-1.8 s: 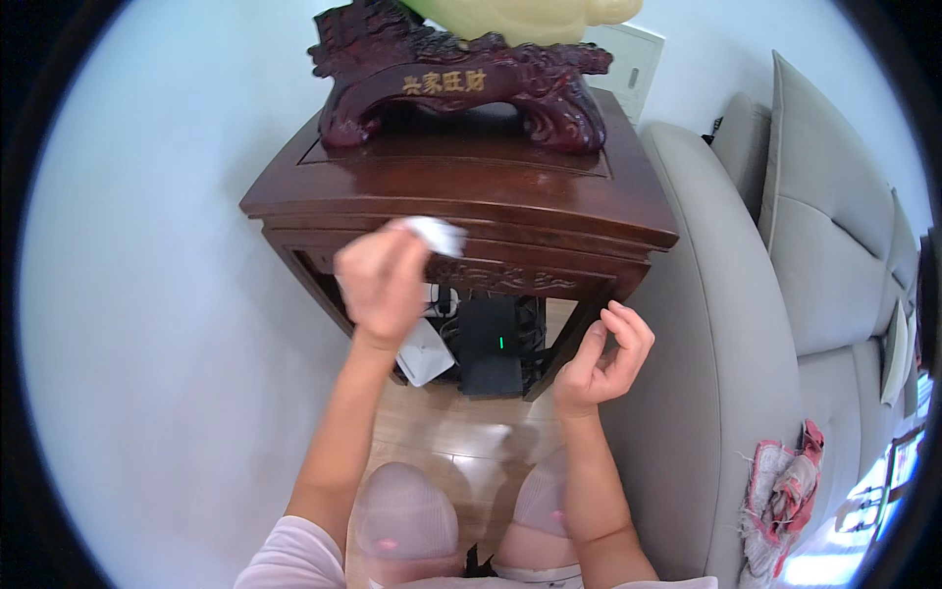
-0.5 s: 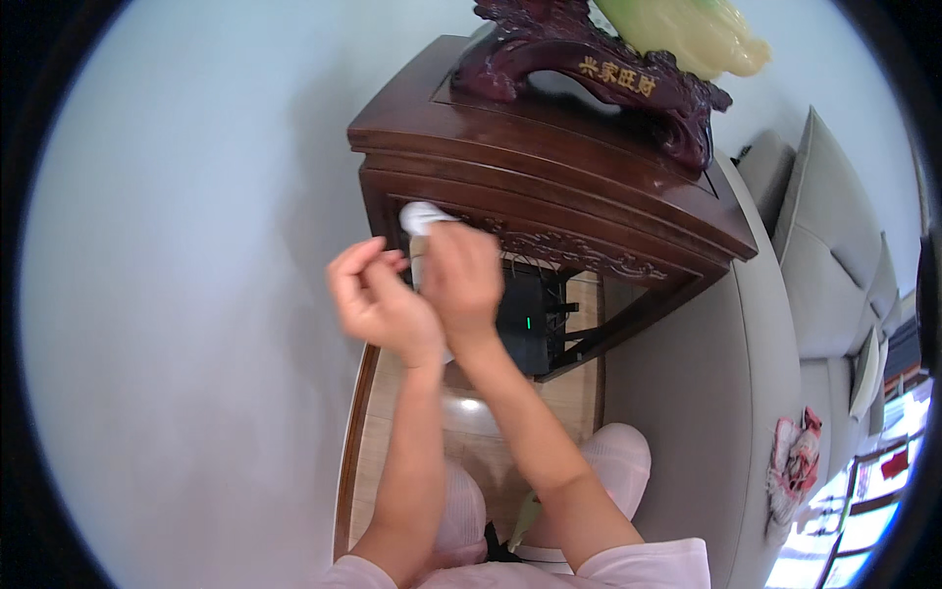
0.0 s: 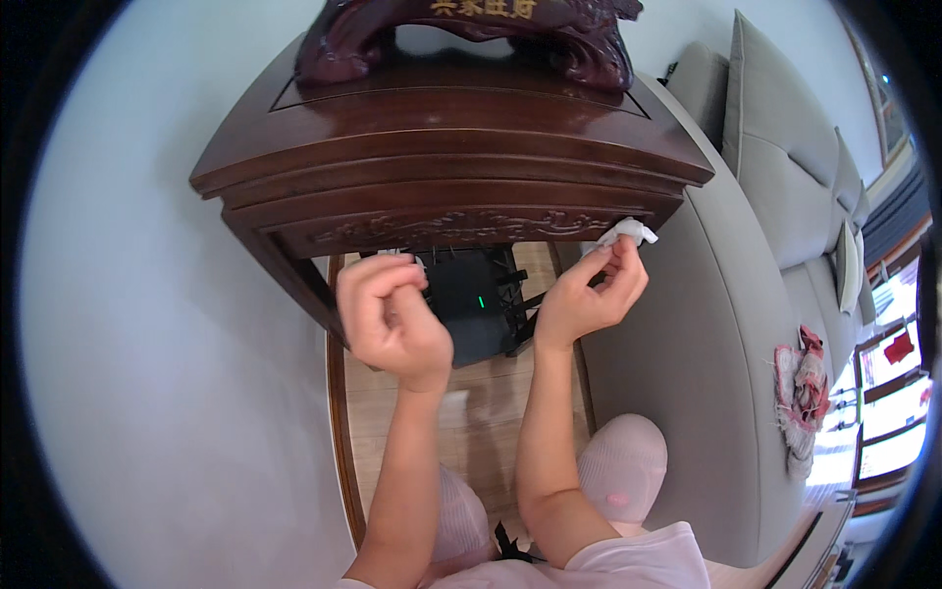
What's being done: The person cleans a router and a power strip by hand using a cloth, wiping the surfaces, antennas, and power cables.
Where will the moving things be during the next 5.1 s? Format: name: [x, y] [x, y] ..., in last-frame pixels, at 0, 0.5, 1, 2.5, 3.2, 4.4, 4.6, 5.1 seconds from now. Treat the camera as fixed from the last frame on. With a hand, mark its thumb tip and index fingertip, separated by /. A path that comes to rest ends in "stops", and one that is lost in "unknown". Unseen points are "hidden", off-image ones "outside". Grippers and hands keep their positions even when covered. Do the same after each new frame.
white cleaning wipe: [629, 233] [646, 242] [668, 203] [542, 321] [539, 292] [559, 321] [548, 331] [538, 285]
black router with antennas: [468, 306] [468, 306] [468, 306] [468, 306] [468, 306] [469, 297] [468, 292] [457, 278]
left hand: [397, 276]/[412, 272] [502, 288]/[515, 288] [531, 307]/[544, 303] [504, 346]/[500, 323] [511, 318]/[508, 305] [472, 335]/[477, 338] [473, 323]/[470, 326] [456, 313]/[456, 315]
right hand: [608, 252]/[624, 235] [627, 260]/[664, 238] [671, 212]/[694, 188] [547, 322]/[553, 298] [572, 289]/[549, 290] [566, 337]/[559, 323] [559, 349]/[554, 335] [540, 319]/[538, 294]

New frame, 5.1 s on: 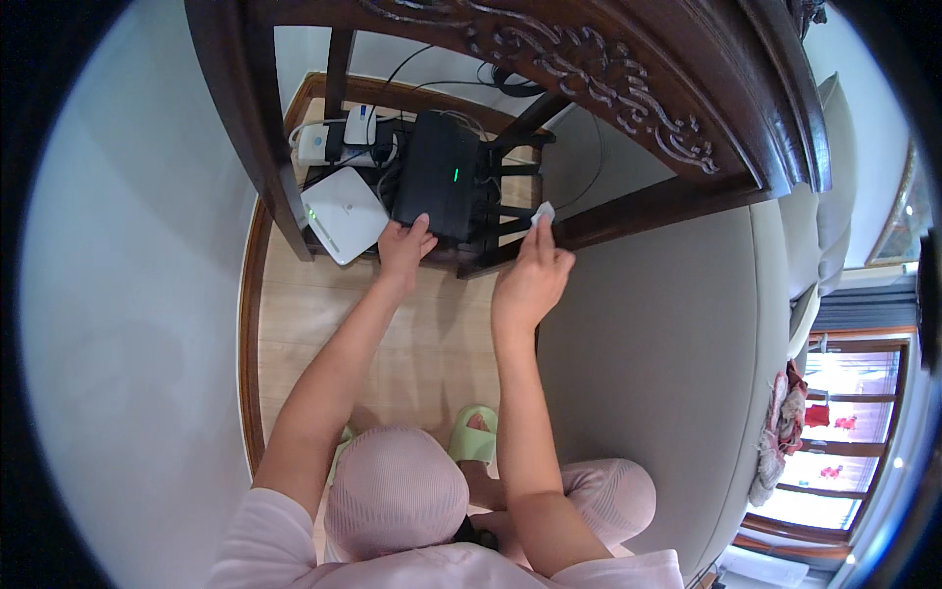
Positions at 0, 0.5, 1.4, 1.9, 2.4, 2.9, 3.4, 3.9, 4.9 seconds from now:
white cleaning wipe: [543, 214] [495, 256] [638, 222] [642, 119] [569, 65] [686, 64] [681, 66] hidden hidden
left hand: [425, 215]/[422, 219] [435, 230]/[439, 248] [594, 241]/[627, 241] [794, 208]/[832, 189] [787, 175]/[808, 121] [777, 169]/[808, 117] [775, 168]/[816, 121] [782, 175]/[820, 124] [782, 174]/[823, 117]
right hand: [532, 253]/[541, 223] [494, 276]/[495, 262] [657, 230]/[676, 211] [653, 123]/[657, 106] [583, 63]/[586, 52] [680, 72]/[684, 57] [678, 74]/[680, 60] [594, 36]/[556, 38] [492, 123]/[487, 125]

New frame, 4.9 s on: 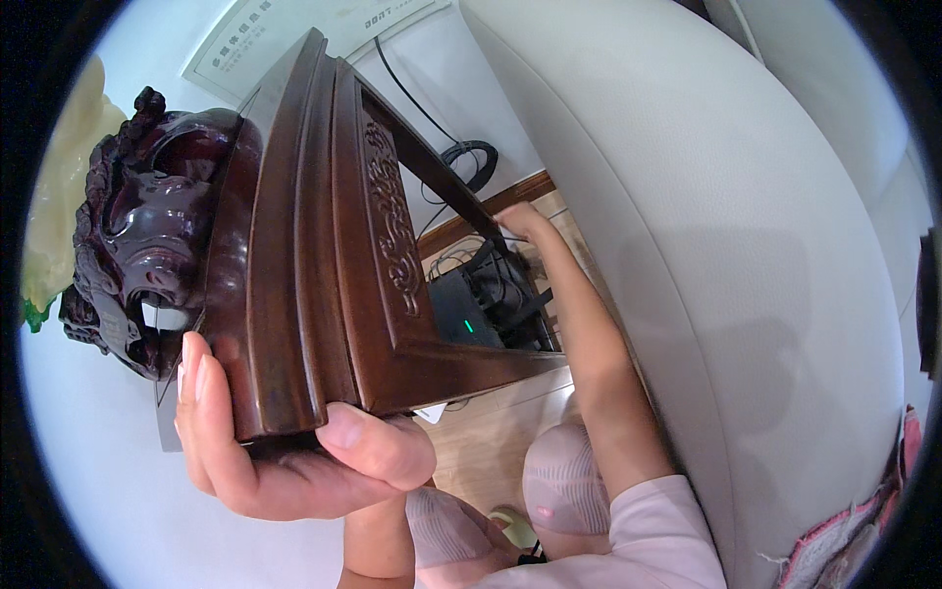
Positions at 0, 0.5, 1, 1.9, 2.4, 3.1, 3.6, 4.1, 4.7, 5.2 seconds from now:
white cleaning wipe: hidden [482, 210] [400, 129] [574, 309] [285, 498] [273, 440] [285, 423] [226, 249] [379, 282] [260, 258]
left hand: [314, 409]/[180, 358] [322, 407]/[178, 366] [313, 405]/[189, 348] [397, 450]/[308, 390] [284, 491]/[261, 469] [276, 446]/[275, 427] [274, 418]/[280, 419] [231, 252]/[237, 256] [380, 284]/[385, 280] [251, 264]/[258, 255]
right hand: [490, 219]/[492, 220] [482, 219]/[479, 219] [408, 160]/[407, 148] [594, 311]/[579, 285] [309, 488]/[273, 491] [282, 448]/[280, 442] [250, 456]/[243, 461] [189, 425]/[168, 402] [187, 424]/[165, 400] [185, 421]/[158, 407]

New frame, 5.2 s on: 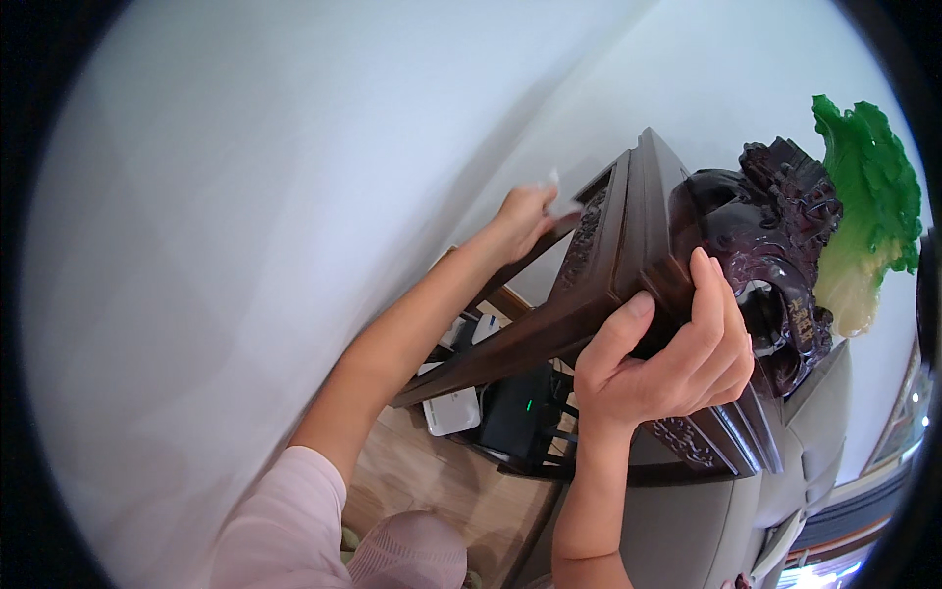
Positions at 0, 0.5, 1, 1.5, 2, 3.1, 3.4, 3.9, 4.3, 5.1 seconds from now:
white cleaning wipe: [561, 199] [578, 192] [602, 183] [596, 207] [630, 176] [387, 401] [450, 470] [523, 458] [510, 466] [502, 506]
black router with antennas: [517, 409] [517, 409] [517, 409] [517, 409] [517, 409] [517, 409] [517, 409] [517, 409] [537, 412] [491, 431]
left hand: [550, 184]/[560, 193] [495, 267]/[492, 268] [603, 194]/[606, 205] [578, 237]/[604, 225] [598, 182]/[638, 190] [386, 396]/[386, 398] [450, 452]/[456, 455] [483, 439]/[482, 434] [508, 426]/[504, 428] [439, 457]/[447, 454]
right hand: [659, 293]/[708, 256] [657, 292]/[705, 257] [655, 292]/[697, 259] [653, 297]/[699, 262] [648, 291]/[696, 260] [476, 466]/[466, 449] [459, 471]/[471, 454] [525, 461]/[529, 459] [513, 472]/[518, 466] [504, 495]/[493, 477]

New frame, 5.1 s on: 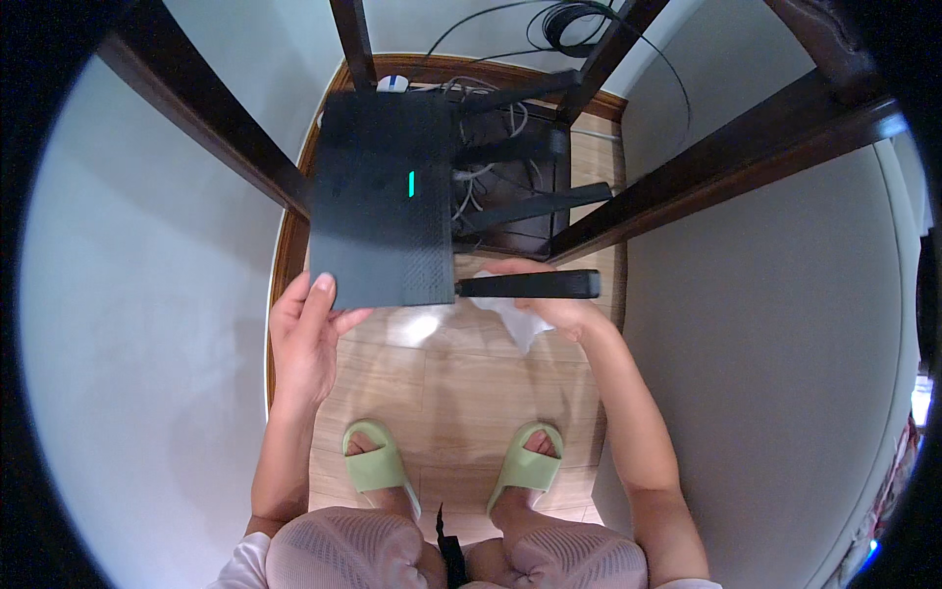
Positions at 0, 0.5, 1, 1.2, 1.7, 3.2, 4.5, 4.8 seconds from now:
white cleaning wipe: [515, 317] [502, 332] [549, 348] [565, 353] [598, 364] hidden hidden hidden
black router with antennas: [384, 199] [421, 329] [486, 352] [484, 346] [472, 344] stops
left hand: [324, 277]/[346, 267] [383, 391]/[399, 379] [444, 397]/[452, 394] [444, 387]/[449, 386] [421, 336]/[424, 335] unknown
right hand: [508, 297]/[487, 277] [490, 349]/[483, 319] [519, 369]/[524, 365] [522, 364]/[523, 361] [576, 358]/[585, 348] unknown

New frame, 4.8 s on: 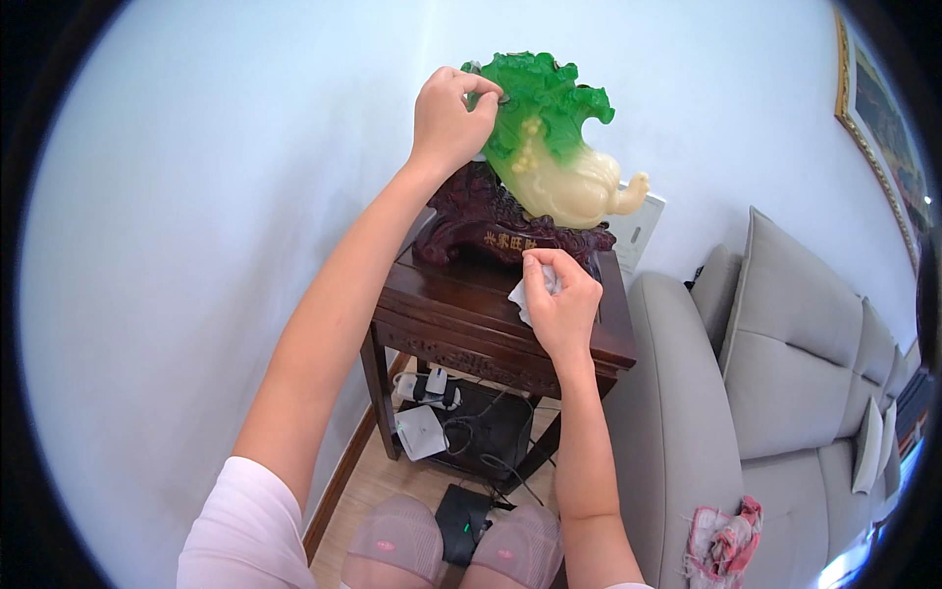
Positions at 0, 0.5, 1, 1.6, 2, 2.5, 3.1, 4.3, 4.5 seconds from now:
white cleaning wipe: [530, 293] [527, 316] [460, 452] [462, 461] [445, 440] hidden hidden hidden [454, 553]
white square modem: [421, 431] [421, 431] [421, 431] [421, 440] [407, 483] [389, 513] [388, 515] [390, 489] [390, 489]
white power strip with adapters: [427, 389] [427, 389] [427, 389] [427, 389] [427, 389] [420, 393] [431, 428] [396, 524] [401, 528]
left hand: [494, 100]/[495, 96] [459, 193]/[466, 181] [422, 444]/[424, 441] [421, 456]/[421, 459] [405, 503]/[407, 500] [394, 535]/[395, 531] [392, 537]/[387, 541] [417, 501]/[424, 505] [422, 506]/[428, 512]
right hand: [533, 260]/[532, 258] [524, 283]/[523, 276] [454, 446]/[455, 444] [452, 445]/[454, 448] [435, 414]/[460, 396] [434, 399]/[457, 379] [450, 439]/[468, 424] [418, 554]/[432, 557] [427, 533]/[442, 537]

